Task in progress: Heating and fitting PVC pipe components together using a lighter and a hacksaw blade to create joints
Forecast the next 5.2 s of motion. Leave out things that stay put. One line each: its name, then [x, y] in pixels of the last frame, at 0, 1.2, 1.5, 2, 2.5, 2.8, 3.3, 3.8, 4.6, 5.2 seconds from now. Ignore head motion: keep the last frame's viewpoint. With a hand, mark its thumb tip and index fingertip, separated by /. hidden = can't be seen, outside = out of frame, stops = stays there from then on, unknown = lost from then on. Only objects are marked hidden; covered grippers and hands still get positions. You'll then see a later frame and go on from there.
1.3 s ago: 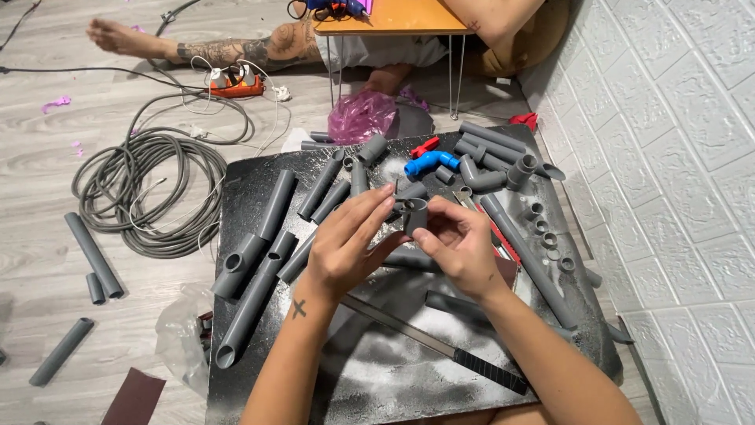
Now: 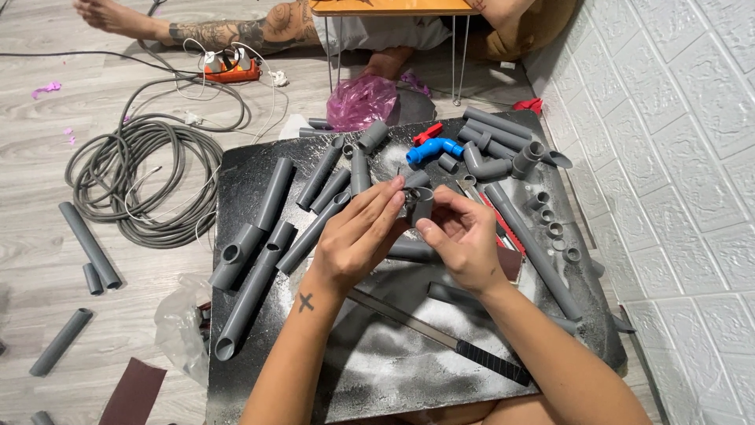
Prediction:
short grey PVC pipe piece: [420, 204] [417, 210] [414, 210] [410, 197] [417, 198] [430, 196] [441, 255] [453, 317] [449, 384] [433, 368]
thin grey PVC ring: [408, 196] [401, 204] [394, 206] [401, 266] [408, 328] [412, 366] [412, 366] [412, 366] [401, 364] [392, 363]
left hand: [406, 208]/[404, 194] [390, 197]/[397, 200] [377, 198]/[391, 194] [392, 202]/[392, 196] [404, 196]/[406, 195] [376, 182]/[378, 186] [349, 259]/[367, 236] [384, 350]/[398, 338] [394, 375]/[402, 357] [384, 368]/[386, 352]
right hand: [415, 220]/[413, 210] [413, 226]/[411, 207] [408, 220]/[412, 192] [420, 211]/[414, 186] [421, 194]/[416, 180] [439, 189]/[433, 178] [418, 202]/[429, 174] [463, 332]/[454, 312] [451, 383]/[445, 363] [435, 379]/[422, 358]

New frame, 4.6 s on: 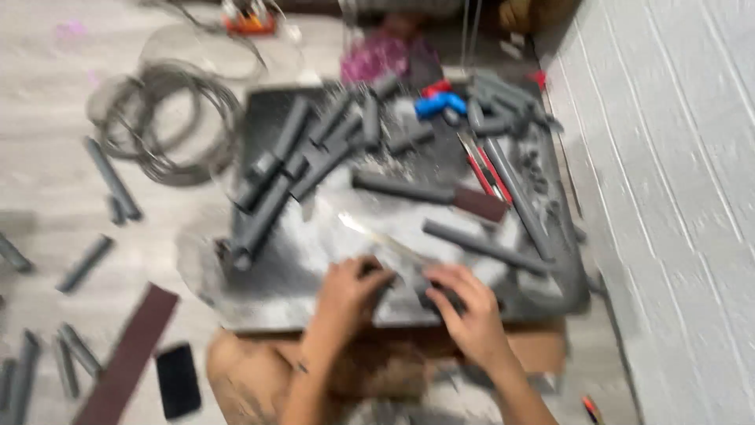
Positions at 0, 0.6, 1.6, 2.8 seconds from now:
short grey PVC pipe piece: [429, 295] [418, 284] [393, 268] [407, 268]
thin grey PVC ring: [391, 273] [384, 271] [382, 259] hidden
left hand: [384, 289]/[392, 274] [376, 279]/[379, 266] [379, 267]/[383, 265] [353, 257]/[365, 251]
right hand: [432, 296]/[428, 278] [418, 294]/[409, 274] [400, 273]/[387, 259] [411, 280]/[413, 255]

